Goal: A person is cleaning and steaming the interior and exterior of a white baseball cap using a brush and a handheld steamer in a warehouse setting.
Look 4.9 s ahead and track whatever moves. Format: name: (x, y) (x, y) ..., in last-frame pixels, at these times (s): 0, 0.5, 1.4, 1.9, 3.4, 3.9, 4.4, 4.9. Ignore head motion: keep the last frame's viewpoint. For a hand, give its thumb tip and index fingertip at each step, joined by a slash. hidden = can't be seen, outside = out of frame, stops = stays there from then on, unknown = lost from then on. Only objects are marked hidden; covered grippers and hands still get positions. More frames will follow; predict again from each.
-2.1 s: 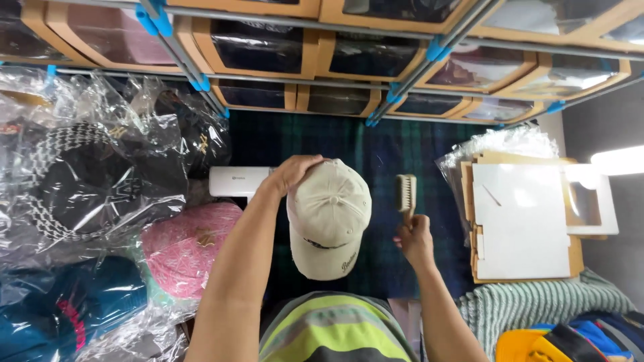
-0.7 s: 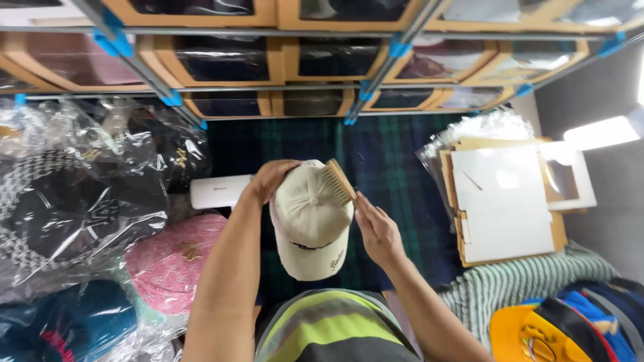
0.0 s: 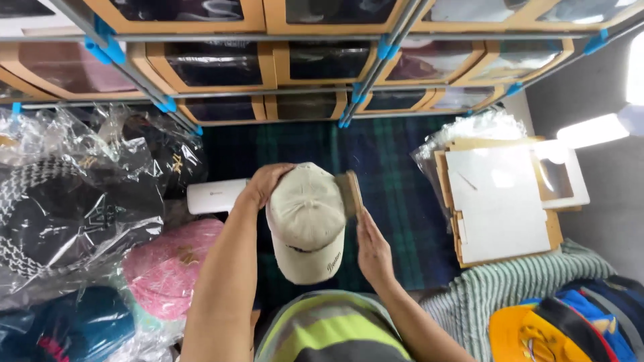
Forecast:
wooden hand brush: (353, 199) (348, 189) (351, 188) (297, 187) (278, 164) (249, 211) (254, 224) (293, 188)
left hand: (280, 207)/(292, 170) (292, 164)/(296, 164) (297, 165)/(299, 163) (317, 213)/(312, 194) (268, 173)/(269, 171) (244, 231)/(238, 212) (254, 242)/(247, 228) (286, 207)/(283, 189)
right hand: (360, 229)/(365, 210) (360, 212)/(353, 199) (361, 195)/(358, 180) (306, 233)/(307, 216) (302, 232)/(298, 225) (318, 201)/(312, 186) (316, 198)/(319, 181) (324, 199)/(324, 183)

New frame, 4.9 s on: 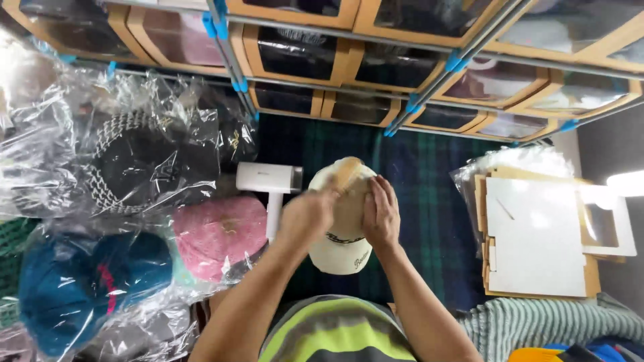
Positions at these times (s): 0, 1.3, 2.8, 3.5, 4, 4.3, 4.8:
wooden hand brush: (343, 179) (287, 227) (344, 259) (387, 252) (429, 216) (416, 223) (417, 219)
left hand: (334, 196)/(334, 179) (293, 252)/(284, 240) (311, 242)/(313, 241) (313, 240)/(318, 238) (310, 240)/(313, 239) (311, 239)/(312, 237) (318, 178)/(316, 176)
right hand: (369, 196)/(372, 181) (319, 274)/(324, 248) (357, 274)/(362, 266) (395, 274)/(389, 272) (423, 247)/(430, 227) (403, 239)/(409, 231) (393, 192)/(379, 186)

